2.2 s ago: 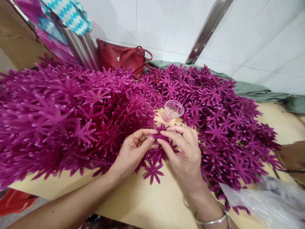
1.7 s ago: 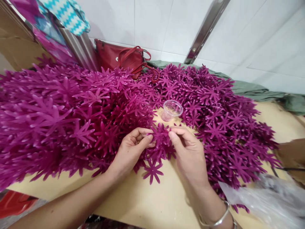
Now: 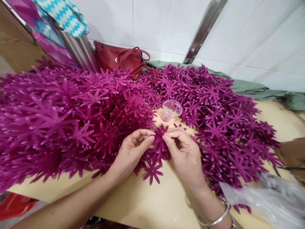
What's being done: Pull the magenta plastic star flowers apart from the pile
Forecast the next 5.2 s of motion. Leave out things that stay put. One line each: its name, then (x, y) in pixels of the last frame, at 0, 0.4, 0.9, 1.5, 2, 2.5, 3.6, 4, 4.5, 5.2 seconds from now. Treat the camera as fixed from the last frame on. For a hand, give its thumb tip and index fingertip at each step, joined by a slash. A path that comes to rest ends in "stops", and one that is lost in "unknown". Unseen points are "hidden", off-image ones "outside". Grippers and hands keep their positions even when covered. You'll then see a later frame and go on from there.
magenta plastic star flower: (160, 137) (154, 133) (151, 131) (153, 131) (185, 202) (169, 161) (160, 136) (150, 128) (157, 135) (149, 127)
magenta plastic star flower: (162, 136) (177, 129) (175, 130) (162, 138) (178, 122) (176, 128) (163, 133) (158, 134) (159, 135) (173, 130)
left hand: (156, 137)/(154, 136) (149, 131)/(147, 131) (146, 129)/(144, 129) (143, 130)/(142, 129) (181, 185)/(180, 187) (165, 150)/(162, 153) (155, 135)/(152, 136) (142, 126)/(140, 126) (155, 137)/(153, 138) (139, 126)/(137, 127)
right hand: (165, 136)/(164, 140) (180, 126)/(180, 127) (174, 127)/(176, 125) (161, 137)/(159, 135) (188, 125)/(178, 123) (182, 128)/(179, 126) (171, 132)/(168, 137) (164, 134)/(164, 133) (162, 138)/(158, 138) (186, 121)/(176, 121)

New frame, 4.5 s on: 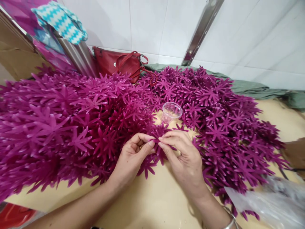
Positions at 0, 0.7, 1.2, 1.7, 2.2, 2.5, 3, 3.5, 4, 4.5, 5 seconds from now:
magenta plastic star flower: (157, 139) (149, 131) (148, 130) (146, 130) (146, 129) (144, 129) (149, 132) (156, 140) (148, 131) (145, 129) (145, 130)
magenta plastic star flower: (160, 139) (174, 133) (170, 139) (166, 136) (163, 138) hidden hidden hidden (172, 130) (170, 134) (163, 139)
left hand: (155, 142)/(153, 142) (139, 130)/(137, 132) (139, 130)/(137, 131) (136, 128)/(135, 130) (135, 128)/(133, 129) (135, 128)/(132, 129) (141, 132)/(140, 132) (152, 140)/(152, 140) (140, 130)/(138, 132) (135, 128)/(133, 128) (136, 129)/(134, 128)
right hand: (162, 141)/(158, 142) (186, 124)/(177, 124) (167, 134)/(168, 142) (167, 135)/(163, 137) (163, 137)/(159, 138) (155, 147)/(147, 143) (167, 137)/(167, 126) (160, 141)/(159, 144) (173, 132)/(174, 135) (170, 131)/(171, 134) (161, 139)/(167, 149)

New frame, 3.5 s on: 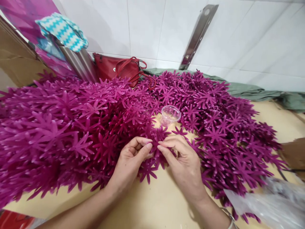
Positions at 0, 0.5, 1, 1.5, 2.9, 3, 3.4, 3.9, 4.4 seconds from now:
magenta plastic star flower: (156, 144) (148, 135) (145, 133) (145, 134) (156, 141) (157, 143) stops
magenta plastic star flower: hidden (171, 134) (169, 137) (162, 142) hidden hidden (159, 145) stops
left hand: (152, 144)/(151, 144) (140, 134)/(138, 136) (135, 133)/(133, 132) (136, 133)/(134, 133) (146, 140)/(146, 141) (151, 144)/(150, 144) (156, 148)/(153, 144) (152, 142)/(150, 144) (153, 144)/(150, 147)
right hand: (160, 145)/(159, 147) (173, 135)/(173, 138) (169, 134)/(171, 137) (161, 142)/(167, 152) (163, 147)/(165, 139) (157, 148)/(160, 141) (160, 147)/(158, 146) (161, 145)/(158, 146) (163, 143)/(161, 148)

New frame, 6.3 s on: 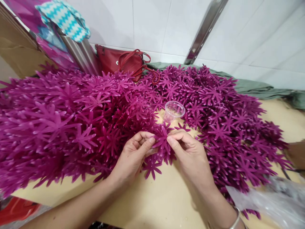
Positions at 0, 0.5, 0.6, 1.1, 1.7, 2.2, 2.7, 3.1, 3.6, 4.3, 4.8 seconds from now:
magenta plastic star flower: (162, 139) (150, 128) (149, 128) (151, 128) (160, 139) (160, 140) (160, 139) (161, 140) (153, 134) (151, 133) (157, 134)
magenta plastic star flower: (164, 138) (173, 131) (171, 131) (162, 136) (163, 139) (162, 141) (162, 139) (163, 140) (171, 130) (173, 134) (174, 139)
left hand: (157, 137)/(154, 138) (139, 126)/(138, 125) (136, 124)/(139, 124) (145, 128)/(142, 126) (159, 140)/(155, 139) (159, 138)/(153, 140) (161, 141)/(157, 143) (158, 139)/(153, 140) (147, 130)/(143, 134) (145, 132)/(141, 124) (152, 134)/(151, 138)
right hand: (167, 137)/(167, 143) (188, 123)/(176, 126) (185, 124)/(173, 128) (160, 144)/(163, 138) (165, 139)/(163, 144) (165, 139)/(164, 146) (163, 140)/(161, 145) (165, 138)/(164, 143) (193, 122)/(178, 124) (171, 133)/(176, 139) (167, 136)/(171, 142)

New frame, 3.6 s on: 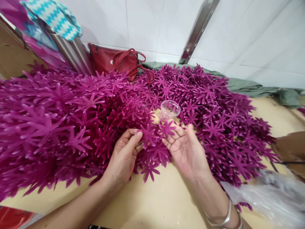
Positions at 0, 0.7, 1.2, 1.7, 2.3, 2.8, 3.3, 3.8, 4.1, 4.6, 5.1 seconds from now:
magenta plastic star flower: (149, 134) (148, 134) (153, 134) (145, 129) (144, 129) (156, 136) (148, 131) (155, 140) (148, 132) (155, 137) (151, 134)
magenta plastic star flower: (167, 129) (169, 134) (170, 139) (167, 136) (171, 134) (159, 137) (165, 133) (159, 140) (166, 133) (159, 137) (176, 128)
left hand: (143, 131)/(139, 134) (142, 132)/(137, 125) (149, 134)/(147, 138) (140, 129)/(139, 131) (138, 129)/(138, 130) (154, 140)/(154, 139) (141, 134)/(143, 125) (148, 137)/(149, 137) (149, 138)/(147, 128) (152, 139)/(146, 128) (146, 132)/(143, 127)
right hand: (188, 121)/(174, 123) (167, 132)/(172, 138) (163, 135)/(168, 141) (166, 133)/(168, 137) (168, 132)/(164, 137) (161, 139)/(162, 139) (167, 133)/(167, 137) (161, 138)/(168, 148) (173, 132)/(174, 137) (155, 144)/(160, 137) (178, 130)/(176, 133)

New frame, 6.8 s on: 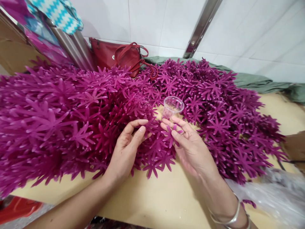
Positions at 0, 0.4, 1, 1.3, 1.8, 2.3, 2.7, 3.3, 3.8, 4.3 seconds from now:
magenta plastic star flower: (152, 129) (158, 129) (154, 130) (149, 126) (144, 122) (145, 124) (158, 133) (140, 123) (148, 128) (150, 128)
magenta plastic star flower: (172, 134) (167, 131) (163, 134) (165, 131) (164, 130) (162, 135) (162, 135) (168, 129) (173, 133) (168, 128)
left hand: (144, 127)/(146, 122) (152, 133)/(154, 127) (151, 131)/(150, 129) (144, 126)/(143, 124) (140, 124)/(138, 121) (141, 125)/(140, 123) (153, 136)/(154, 132) (138, 129)/(142, 122) (144, 130)/(148, 123) (146, 128)/(139, 117)
right hand: (171, 128)/(172, 118) (164, 133)/(167, 132) (162, 136)/(160, 126) (165, 132)/(167, 132) (167, 131)/(165, 130) (162, 137)/(165, 139) (162, 136)/(164, 129) (169, 128)/(170, 129) (170, 131)/(176, 147) (168, 131)/(169, 144)

